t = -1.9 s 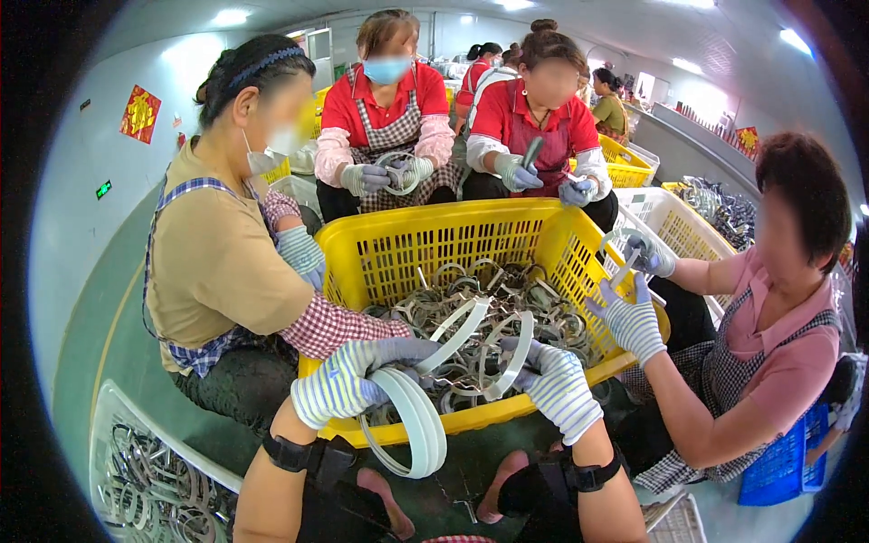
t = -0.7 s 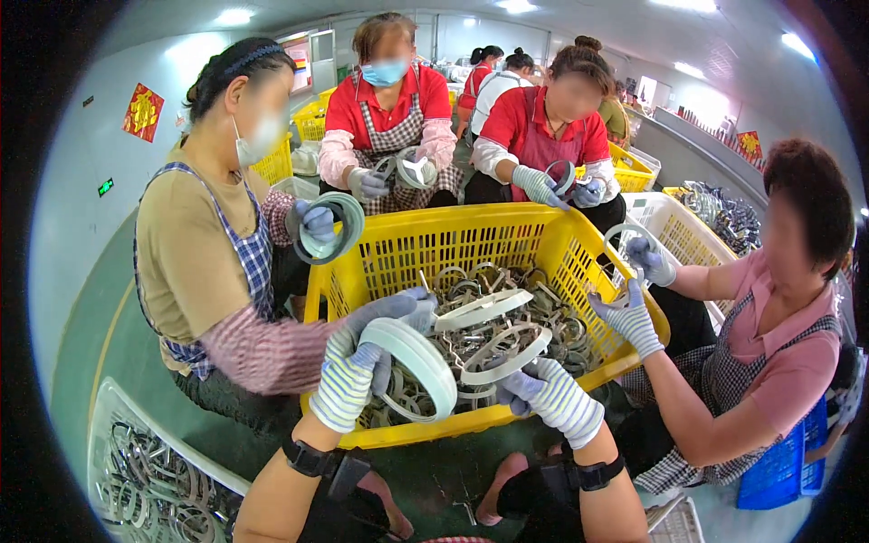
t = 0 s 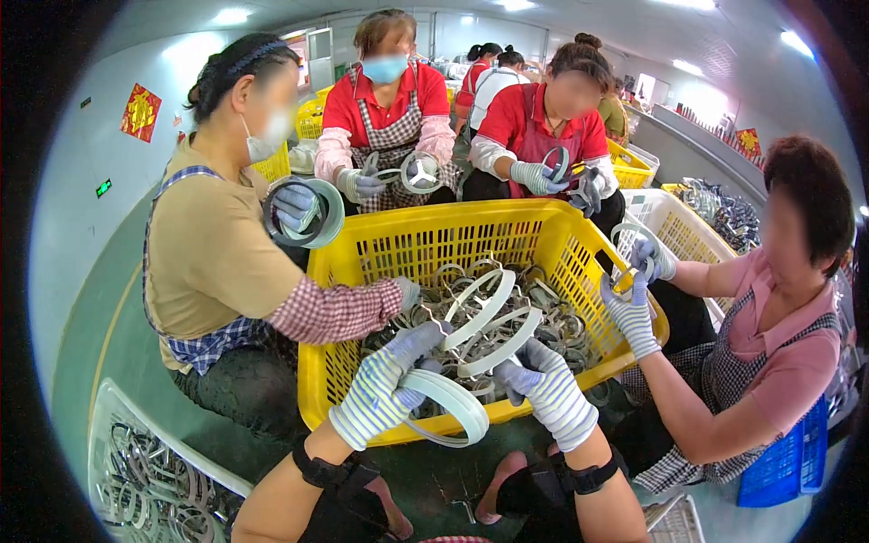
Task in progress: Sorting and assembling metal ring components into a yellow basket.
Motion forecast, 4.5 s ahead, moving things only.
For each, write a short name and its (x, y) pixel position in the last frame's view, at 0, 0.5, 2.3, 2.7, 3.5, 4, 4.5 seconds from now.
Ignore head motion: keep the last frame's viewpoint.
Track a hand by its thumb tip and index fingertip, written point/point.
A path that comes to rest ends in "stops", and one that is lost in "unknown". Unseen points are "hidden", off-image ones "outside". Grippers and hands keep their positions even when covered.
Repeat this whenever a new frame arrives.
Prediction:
wire holder fitted with pale rings: (489, 330) (480, 333) (563, 322) (540, 328) (483, 349) (480, 347) (496, 299)
bunch of pale green rings: (445, 406) (440, 398) (430, 424) (404, 383) (420, 413) (433, 413) (435, 422)
left hand: (434, 373)/(439, 330) (418, 359)/(417, 321) (440, 389)/(458, 357) (388, 345)/(393, 321) (402, 385)/(422, 336) (413, 397)/(433, 335) (432, 401)/(442, 359)
right hand: (503, 356)/(500, 362) (509, 357)/(491, 373) (533, 335)/(516, 353) (507, 349)/(515, 322) (515, 381)/(517, 354) (510, 379)/(512, 352) (499, 375)/(491, 363)

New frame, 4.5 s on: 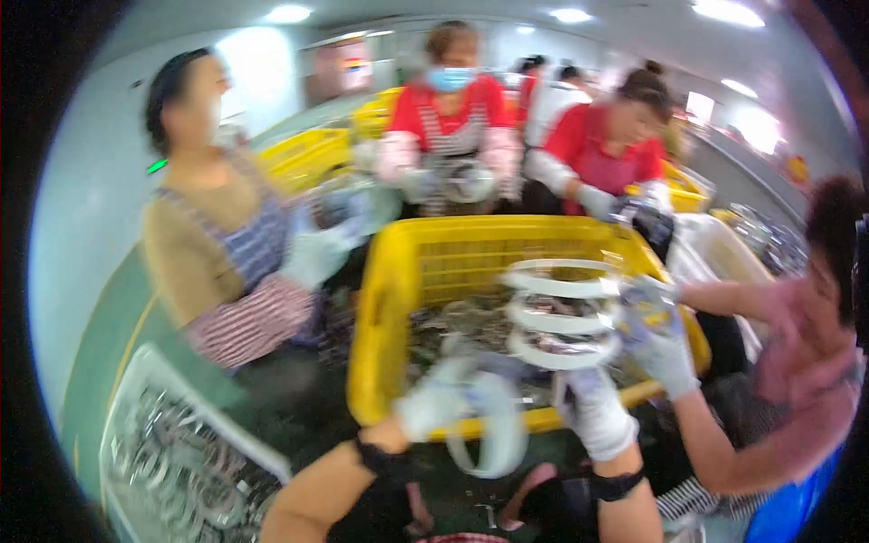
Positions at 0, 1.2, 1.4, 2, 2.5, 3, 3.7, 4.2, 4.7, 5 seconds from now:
wire holder fitted with pale rings: (562, 318) outside hidden hidden hidden hidden hidden hidden hidden hidden
bunch of pale green rings: (489, 426) hidden hidden (428, 342) (511, 360) (528, 427) (530, 375) (443, 388) (483, 412) (478, 423)
left hand: (490, 406)/(505, 369) outside unknown
right hand: (554, 391)/(549, 378) (559, 358)/(528, 349) (563, 355)/(532, 350) (624, 345)/(602, 353) (664, 336)/(644, 345) (671, 331)/(656, 350) (635, 332)/(621, 327) (578, 359)/(566, 354) (525, 380)/(518, 359) (515, 397)/(496, 378)

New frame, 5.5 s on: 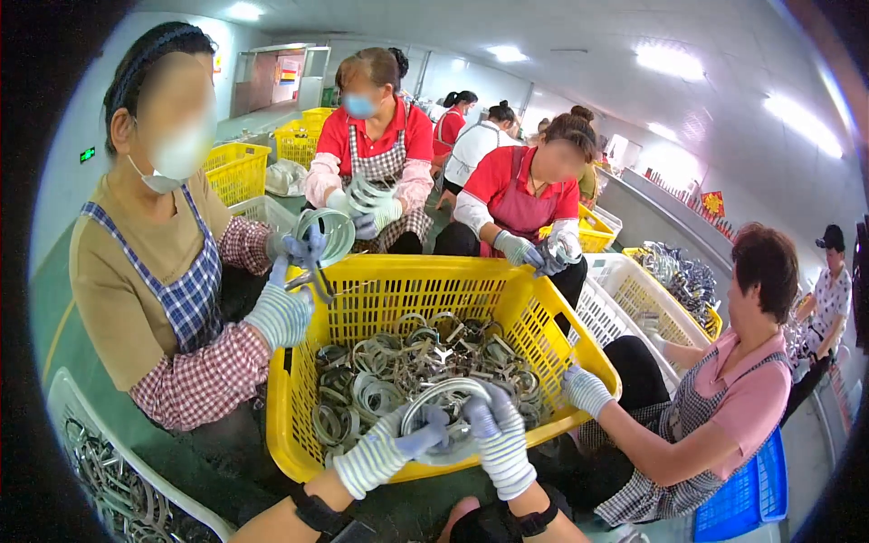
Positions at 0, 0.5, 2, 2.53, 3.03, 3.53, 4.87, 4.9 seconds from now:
bunch of pale green rings: (447, 419) (356, 383) (377, 380) (399, 410) (395, 389) (391, 408) (432, 442) (430, 447)
three-pronged wavy wire holder: hidden hidden (410, 356) (435, 451) (440, 482) (467, 460) (519, 463) (516, 463)
left hand: (429, 417)/(441, 418) (356, 357)/(367, 371) (393, 374)/(391, 375) (394, 429)/(398, 441) (333, 385)/(373, 383) (374, 391)/(373, 407) (408, 424)/(424, 454) (418, 443)/(430, 469)
right hand: (471, 406)/(470, 385) (461, 323)/(455, 331) (467, 373)/(457, 364) (445, 431)/(435, 417) (428, 501)/(408, 485) (457, 476)/(443, 458) (485, 466)/(475, 474) (481, 465)/(471, 467)

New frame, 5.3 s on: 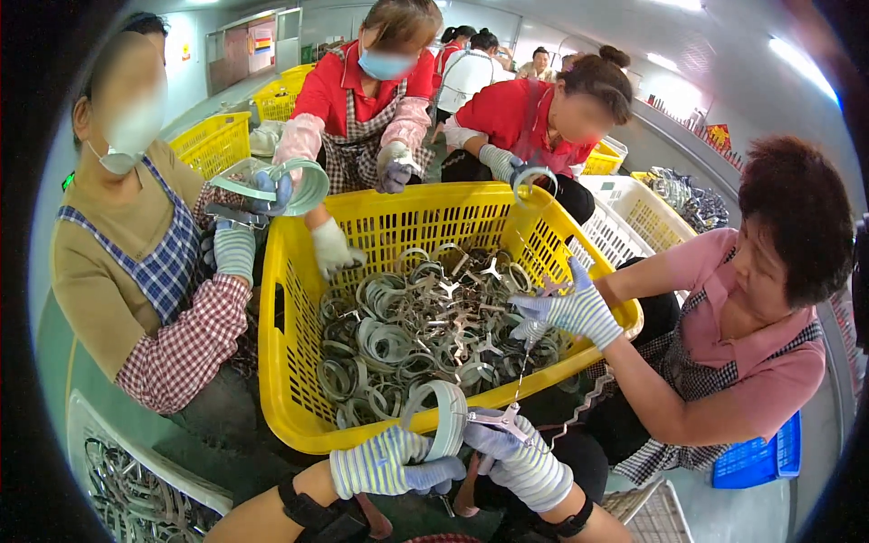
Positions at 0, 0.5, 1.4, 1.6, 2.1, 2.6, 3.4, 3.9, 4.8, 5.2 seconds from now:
bunch of pale green rings: (437, 419) (357, 365) (337, 343) (346, 352) (337, 358) (360, 393) (431, 421) (370, 386) (352, 367) (350, 370)
three-pronged wavy wire holder: (508, 422) (539, 399) (476, 412) (483, 411) (501, 402) (510, 389) (515, 380) (465, 420) (477, 412) (466, 415)
pale green ring: hidden (468, 385) (403, 363) (426, 371) (436, 374) (470, 356) (516, 332) (457, 374) (472, 370) (456, 382)
pale pink ring: hidden (380, 354) (359, 335) (370, 345) (364, 350) (381, 379) (464, 413) (395, 373) (370, 353) (375, 359)
left hand: (455, 466)/(451, 479) (428, 423)/(433, 399) (353, 362)/(365, 373) (382, 396)/(387, 385) (404, 431)/(397, 402) (427, 426)/(400, 363) (467, 473)/(465, 424) (452, 444)/(424, 395) (438, 442)/(402, 362) (443, 442)/(411, 389)
right hand: (465, 438)/(455, 421) (519, 394)/(500, 389) (478, 434)/(470, 403) (486, 426)/(480, 397) (506, 411)/(504, 383) (503, 404)/(508, 377) (521, 383)/(502, 405) (465, 430)/(455, 441) (487, 416)/(465, 457) (473, 425)/(458, 447)

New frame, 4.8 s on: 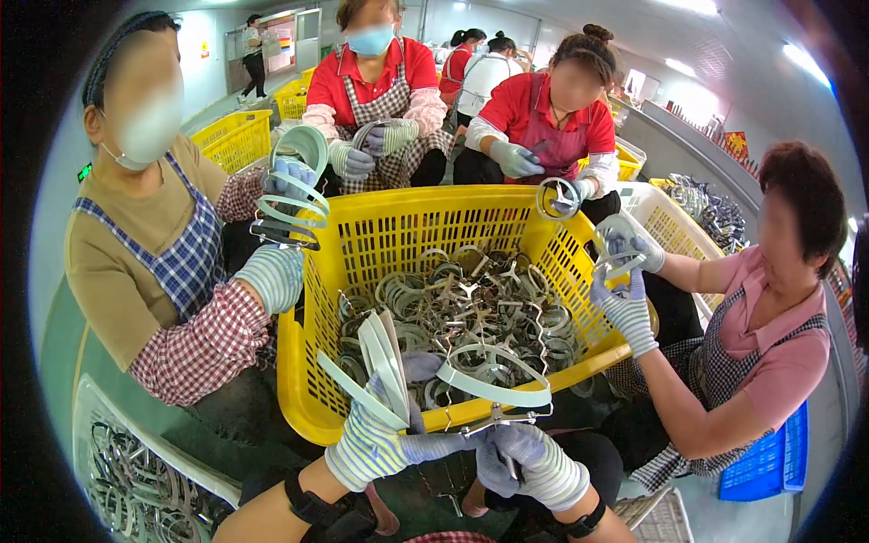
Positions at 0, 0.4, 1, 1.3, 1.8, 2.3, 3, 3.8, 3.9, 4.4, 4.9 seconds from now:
bunch of pale green rings: (373, 372) (372, 375) (387, 375) (380, 374) (382, 376) (385, 392) (383, 389) (397, 413) (370, 397) (434, 437) (365, 431)
three-pronged wavy wire holder: (497, 419) (486, 422) (503, 416) (503, 417) (501, 412) (490, 427) (486, 438) (514, 439) (503, 443) (534, 435) (546, 431)
pale green ring: (494, 377) (478, 390) (488, 377) (487, 386) (493, 389) (488, 406) (479, 420) (511, 440) (503, 444) (537, 435) (564, 413)
pale pink ring: (392, 358) (398, 364) (414, 366) (406, 367) (422, 369) (424, 385) (425, 384) (433, 409) (411, 391) (468, 434) (471, 430)
left hand: (457, 448)/(423, 367) (462, 449)/(433, 396) (450, 441)/(424, 347) (450, 448)/(430, 387) (446, 428)/(419, 397) (460, 459)/(444, 414) (451, 462)/(428, 419) (434, 460)/(431, 452) (390, 432)/(408, 443) (461, 493)/(462, 469) (436, 474)/(443, 453)
right hand: (507, 424)/(483, 463) (492, 433)/(476, 453) (523, 424)/(480, 444) (522, 427)/(480, 445) (512, 423)/(475, 441) (484, 440)/(479, 437) (478, 447)/(469, 450) (486, 454)/(475, 428) (480, 454)/(470, 439) (490, 455)/(486, 428) (535, 421)/(522, 417)

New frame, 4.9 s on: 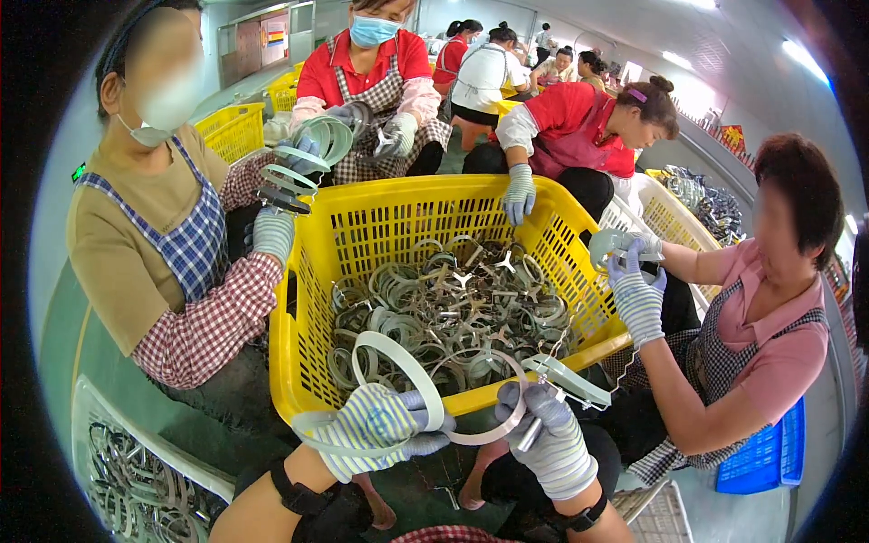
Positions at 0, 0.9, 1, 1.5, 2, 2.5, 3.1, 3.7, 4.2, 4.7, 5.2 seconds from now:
bunch of pale green rings: (376, 400) (333, 359) (333, 365) (339, 369) (366, 389) (342, 375) (375, 399) (388, 371) (394, 385) (360, 343) (341, 381)
three-pronged wavy wire holder: (550, 398) (494, 411) (502, 409) (519, 388) (519, 387) (498, 418) (503, 411) (543, 389) (546, 372) (530, 383) (491, 399)
pale green ring: (566, 380) (484, 411) (492, 405) (515, 387) (518, 383) (493, 406) (502, 401) (551, 373) (557, 364) (527, 386) (480, 391)
pale pink ring: (478, 398) (426, 373) (434, 368) (449, 355) (475, 353) (471, 362) (486, 370) (567, 345) (583, 346) (527, 362) (456, 373)
left hand: (444, 442)/(451, 422) (397, 375)/(403, 369) (407, 390)/(408, 374) (417, 410)/(416, 388) (441, 441)/(450, 384) (415, 382)/(418, 352) (453, 413)/(454, 383) (449, 381)/(455, 373) (463, 389)/(481, 368) (417, 324)/(423, 334) (400, 365)/(410, 352)
right hand: (539, 388)/(526, 386) (496, 428)/(495, 407) (501, 423)/(502, 402) (518, 409)/(523, 384) (516, 406)/(522, 384) (519, 417)/(482, 432) (520, 406)/(513, 436) (529, 391)/(514, 406) (513, 373)/(504, 369) (500, 382)/(506, 374) (485, 416)/(486, 394)

